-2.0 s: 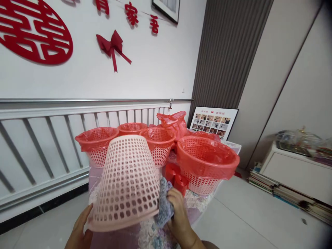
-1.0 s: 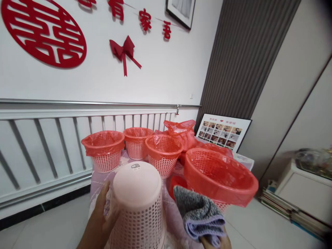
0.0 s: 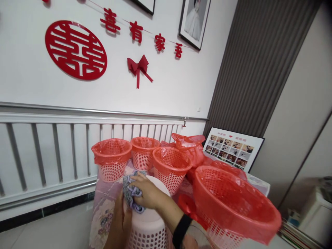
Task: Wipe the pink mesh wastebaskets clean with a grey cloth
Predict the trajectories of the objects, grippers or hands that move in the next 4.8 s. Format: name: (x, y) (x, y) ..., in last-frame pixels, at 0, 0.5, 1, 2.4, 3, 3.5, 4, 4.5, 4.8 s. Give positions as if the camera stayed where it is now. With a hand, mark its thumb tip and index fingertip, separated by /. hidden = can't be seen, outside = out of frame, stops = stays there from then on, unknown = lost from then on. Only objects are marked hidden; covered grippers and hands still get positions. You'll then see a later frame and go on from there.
pale pink mesh wastebasket: (148, 218) (148, 220) (147, 216) (141, 215) (147, 217) (145, 220) (149, 224) (153, 215) (147, 218)
grey cloth with lilac trim: (133, 192) (152, 186) (140, 220) (127, 183) (165, 190) (149, 223) (135, 220) (146, 200) (142, 186)
left hand: (127, 203)/(124, 190) (127, 204)/(123, 191) (127, 204)/(124, 191) (127, 204)/(123, 190) (126, 203)/(122, 192) (128, 203)/(124, 192) (118, 204)/(118, 185) (149, 215)/(152, 187) (147, 183)/(149, 170)
right hand: (135, 199)/(128, 188) (154, 192)/(150, 180) (145, 231)/(137, 218) (127, 182)/(129, 182) (167, 191)/(163, 184) (151, 246)/(145, 219) (154, 205)/(150, 183) (160, 193)/(157, 183) (160, 193)/(157, 185)

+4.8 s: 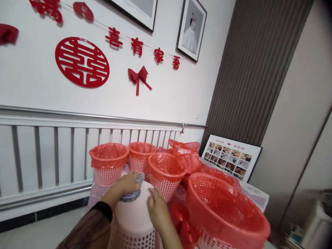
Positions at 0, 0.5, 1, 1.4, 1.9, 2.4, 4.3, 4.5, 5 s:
grey cloth with lilac trim: (133, 190) (121, 208) (136, 216) (125, 189) (142, 214) (135, 188) hidden (114, 223) (101, 238)
left hand: (139, 187)/(142, 174) (117, 211)/(120, 194) (128, 222)/(136, 204) (124, 183)/(128, 175) (132, 233)/(142, 210) (140, 184)/(144, 178) unknown
right hand: (151, 198)/(149, 189) (151, 197)/(150, 188) (151, 196)/(149, 189) (151, 197)/(149, 188) (150, 197)/(149, 186) (151, 197)/(151, 186) (138, 191)/(143, 184) stops

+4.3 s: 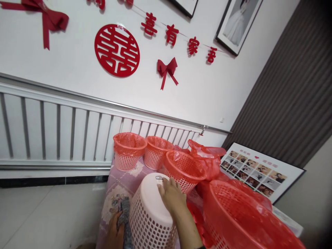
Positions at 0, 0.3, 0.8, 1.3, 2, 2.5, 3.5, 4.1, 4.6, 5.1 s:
pale pink mesh wastebasket: (153, 214) (156, 213) (151, 213) (155, 212) (150, 212) (162, 216) (160, 217) (161, 216) (160, 216) (163, 216)
grey cloth with lilac trim: hidden (139, 207) (121, 216) (133, 204) (121, 214) (132, 221) (126, 219) (141, 204) (128, 215) (148, 200)
right hand: (160, 184)/(163, 179) (160, 185)/(163, 179) (160, 185)/(163, 179) (160, 185)/(163, 179) (160, 186)/(163, 179) (166, 193)/(165, 182) (167, 189)/(169, 179) stops

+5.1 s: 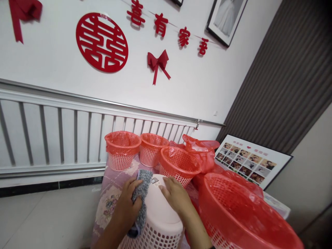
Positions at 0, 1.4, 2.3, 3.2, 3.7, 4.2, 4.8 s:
grey cloth with lilac trim: (140, 201) (136, 211) (131, 210) (122, 219) (122, 222) (121, 225) (130, 211)
left hand: (134, 195)/(138, 181) (131, 203)/(132, 188) (127, 213)/(130, 199) (115, 229)/(119, 215) unknown
right hand: (162, 186)/(163, 179) (170, 189)/(170, 183) (170, 189)/(170, 184) (165, 192)/(164, 183) (168, 178)/(168, 169) (164, 190)/(166, 183) (165, 190)/(167, 184)

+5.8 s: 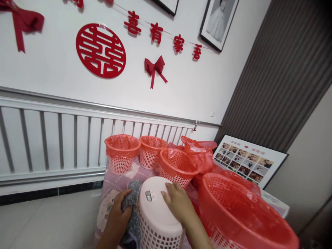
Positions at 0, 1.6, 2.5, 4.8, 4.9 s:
grey cloth with lilac trim: (132, 208) (128, 220) hidden (126, 231) (131, 227)
left hand: (127, 205)/(129, 190) (123, 226)/(123, 211) unknown

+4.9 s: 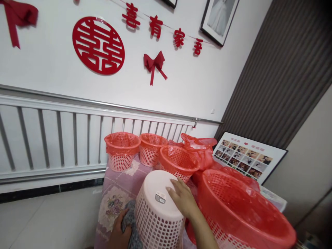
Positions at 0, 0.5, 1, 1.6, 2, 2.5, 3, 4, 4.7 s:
grey cloth with lilac trim: (131, 223) (144, 207) (126, 223) (141, 197) (127, 220) (136, 208) (132, 216) (129, 225) (124, 227)
left hand: (125, 225)/(127, 210) (136, 203)/(137, 186) (120, 234)/(122, 217) (135, 190)/(136, 175) (121, 228)/(125, 211) (131, 199)/(133, 184) (127, 221)/(127, 205) (126, 228)/(125, 211) (120, 241)/(122, 220)

